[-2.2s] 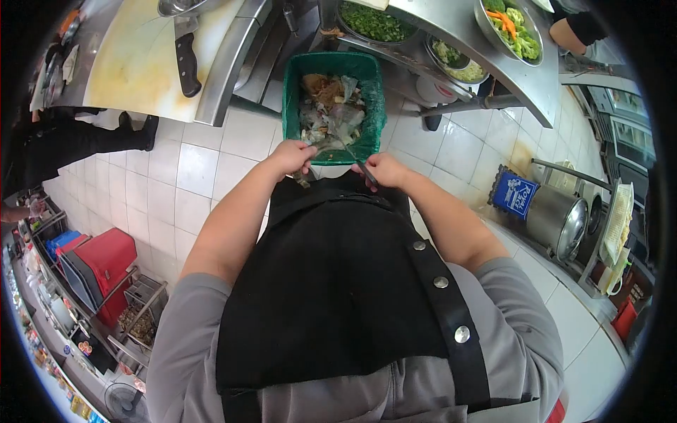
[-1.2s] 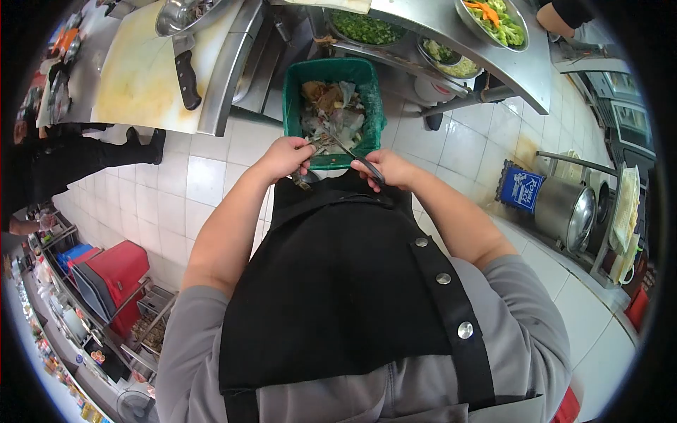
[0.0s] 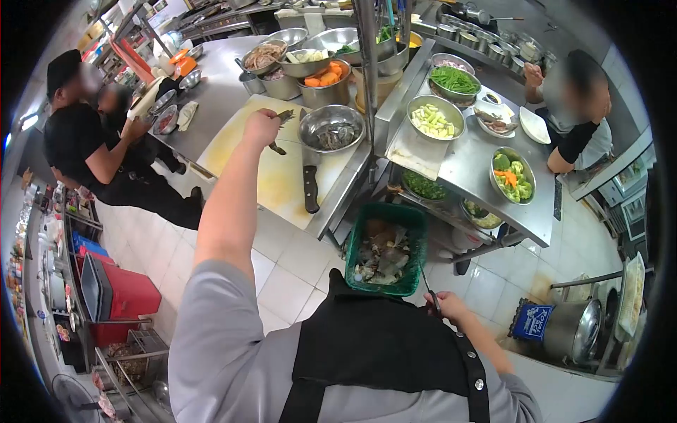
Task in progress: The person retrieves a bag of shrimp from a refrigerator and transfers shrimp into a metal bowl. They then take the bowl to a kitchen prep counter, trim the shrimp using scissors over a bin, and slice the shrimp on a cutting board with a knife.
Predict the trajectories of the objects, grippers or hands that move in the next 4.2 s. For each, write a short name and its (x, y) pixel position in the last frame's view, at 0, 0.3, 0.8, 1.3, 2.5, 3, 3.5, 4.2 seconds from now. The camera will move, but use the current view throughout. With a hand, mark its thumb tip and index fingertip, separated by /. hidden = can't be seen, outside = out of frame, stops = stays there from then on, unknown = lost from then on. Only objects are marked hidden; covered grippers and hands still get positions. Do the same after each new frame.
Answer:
black-handled kitchen scissors: (431, 292) (429, 296) (428, 289) (433, 272) (413, 284) (406, 291) (405, 291) (405, 278)
raw grey shrimp: (274, 127) (280, 149) (278, 151) stops
raw grey shrimp: hidden hidden (331, 135) (367, 227) (378, 274) (371, 286) (372, 271) (365, 279)
left hand: (278, 119)/(275, 117) (274, 141)/(273, 139) (316, 138)/(329, 127) (371, 234)/(367, 231) (387, 279)/(386, 272) (385, 283)/(377, 286) (379, 254)/(380, 264) (382, 270)/(376, 277)
right hand: (425, 295)/(429, 306) (424, 302)/(429, 313) (423, 291)/(426, 303) (430, 282)/(433, 292) (415, 299)/(425, 293) (400, 295)/(412, 305) (405, 296)/(403, 310) (401, 282)/(406, 297)

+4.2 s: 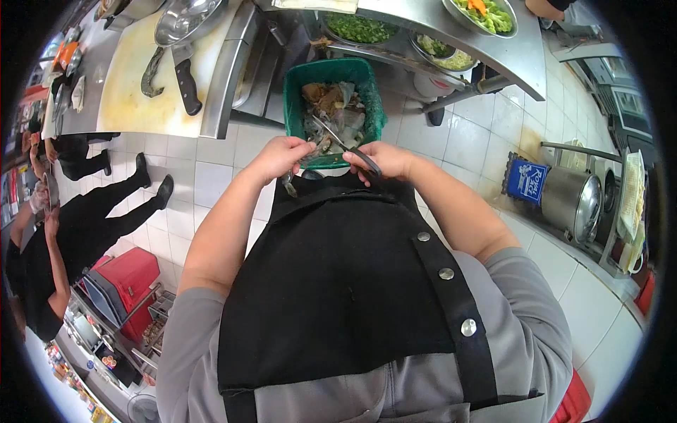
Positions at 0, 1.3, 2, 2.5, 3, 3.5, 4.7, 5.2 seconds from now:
black-handled kitchen scissors: (347, 149) (355, 153) (359, 132) (340, 119) (352, 107) (390, 134) (369, 116) (369, 142)
raw grey shrimp: (296, 164) (293, 144) (295, 132) (303, 130) (255, 110) (142, 61) (152, 79) (152, 79)
raw grey shrimp: hidden hidden hidden hidden hidden hidden (260, 123) (298, 140)
left hand: (314, 146)/(312, 156) (308, 147)/(302, 142) (299, 119)/(302, 126) (300, 114)/(312, 119) (232, 89)/(245, 95) (141, 39)/(136, 42) (258, 130)/(263, 121) (298, 146)/(303, 137)
right hand: (342, 156)/(357, 173) (352, 165)/(365, 178) (344, 160)/(353, 152) (327, 153)/(333, 138) (339, 139)/(350, 129) (376, 155)/(385, 146) (368, 137)/(376, 131) (377, 167)/(384, 142)

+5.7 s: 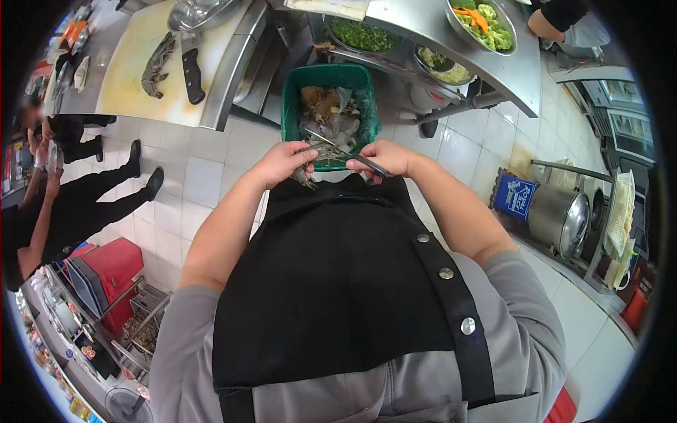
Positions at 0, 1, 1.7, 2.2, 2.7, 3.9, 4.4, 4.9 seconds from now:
black-handled kitchen scissors: (349, 154) (340, 148) (369, 159) (378, 157) (376, 159) (364, 132) (360, 145) (361, 155)
raw grey shrimp: (305, 164) (296, 156) (140, 90) hidden hidden (160, 68) stops
raw grey shrimp: hidden hidden hidden outside (220, 7) (291, 131) (296, 140) (300, 147)
left hand: (316, 153)/(318, 159) (305, 142)/(305, 146) (141, 87)/(141, 89) outside outside (302, 142)/(305, 138) (309, 145)/(307, 135) (312, 149)/(313, 141)
right hand: (346, 165)/(364, 174) (333, 151)/(349, 171) (361, 164)/(375, 180) (371, 163)/(381, 179) (367, 166)/(381, 181) (376, 160)/(389, 138) (368, 171)/(386, 159) (361, 174)/(379, 162)

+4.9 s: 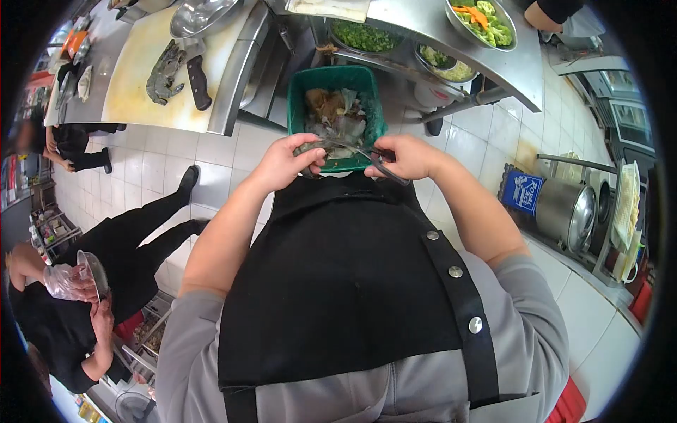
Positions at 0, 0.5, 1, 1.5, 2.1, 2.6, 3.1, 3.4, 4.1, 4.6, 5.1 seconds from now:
black-handled kitchen scissors: (368, 155) (366, 163) (356, 151) (379, 152) (388, 72) outside hidden hidden hidden hidden hidden
large black-handled chef's knife: (194, 56) (194, 56) (194, 56) (194, 56) (194, 56) (194, 56) (194, 56) (194, 56) (194, 56) (188, 49) (192, 73)
raw grey shrimp: (308, 149) (313, 173) (316, 164) (285, 165) (149, 73) hidden hidden hidden hidden hidden hidden
left hand: (320, 151)/(320, 143) (327, 159)/(327, 167) (328, 144)/(328, 154) (297, 141)/(300, 146) (150, 74)/(145, 71) unknown
right hand: (369, 175)/(387, 162) (360, 171)/(378, 180) (350, 157)/(363, 175) (371, 163)/(390, 176) (408, 99)/(413, 103) unknown

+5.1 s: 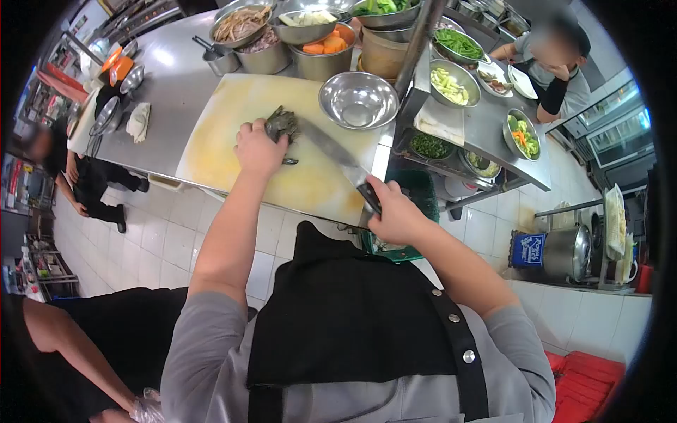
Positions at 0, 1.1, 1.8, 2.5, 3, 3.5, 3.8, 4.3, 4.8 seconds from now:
large black-handled chef's knife: (344, 164) (402, 224) (402, 216) (398, 205) (391, 211) (387, 211) (385, 215) stops
raw grey shrimp: hidden (341, 153) (345, 155) (344, 148) (338, 150) (331, 152) (331, 152) (325, 155) (325, 157)
left hand: (281, 138)/(262, 124) (338, 173)/(328, 159) (337, 174)/(333, 161) (335, 162)/(330, 154) (334, 164)/(329, 161) (329, 167)/(323, 164) (328, 165)/(322, 163) (327, 168)/(321, 166) (326, 170)/(319, 170)
right hand: (375, 219)/(375, 179) (434, 248)/(424, 222) (435, 239)/(426, 211) (431, 223)/(419, 200) (422, 231)/(412, 205) (420, 232)/(409, 207) (416, 236)/(407, 209) stops

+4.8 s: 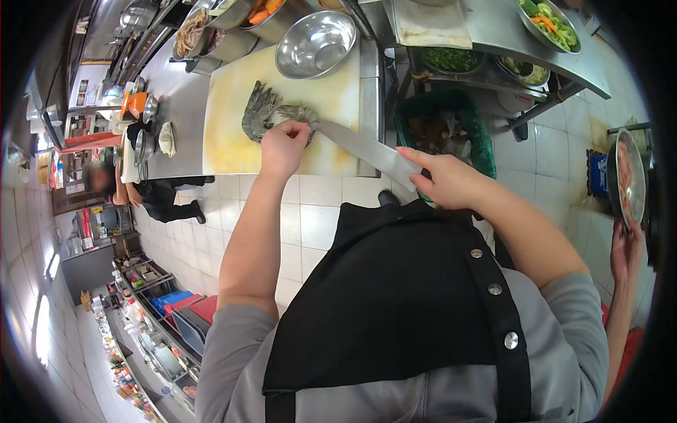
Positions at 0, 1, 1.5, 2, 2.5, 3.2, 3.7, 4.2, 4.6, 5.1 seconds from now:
large black-handled chef's knife: (386, 159) (384, 165) (386, 165) (385, 165) (382, 172) (415, 164) (402, 166) (419, 159) (438, 154) (438, 161)
raw grey shrimp: (303, 115) (303, 122) (304, 122) (301, 124) (300, 119) (308, 129) (314, 124) (310, 127) (273, 84) (328, 57)
left hand: (307, 128)/(303, 129) (306, 135)/(303, 137) (306, 137)/(303, 138) (308, 143)/(304, 147) (310, 121)/(298, 129) (307, 123)/(307, 125) (318, 126)/(308, 126) (312, 127)/(310, 127) (268, 85)/(270, 85) (248, 104)/(241, 118)
right hand: (414, 180)/(401, 151) (413, 187)/(401, 159) (419, 185)/(403, 156) (420, 186)/(405, 158) (420, 194)/(402, 167) (447, 198)/(433, 159) (433, 196)/(419, 158) (451, 191)/(440, 153) (466, 196)/(458, 156) (465, 199)/(457, 161)

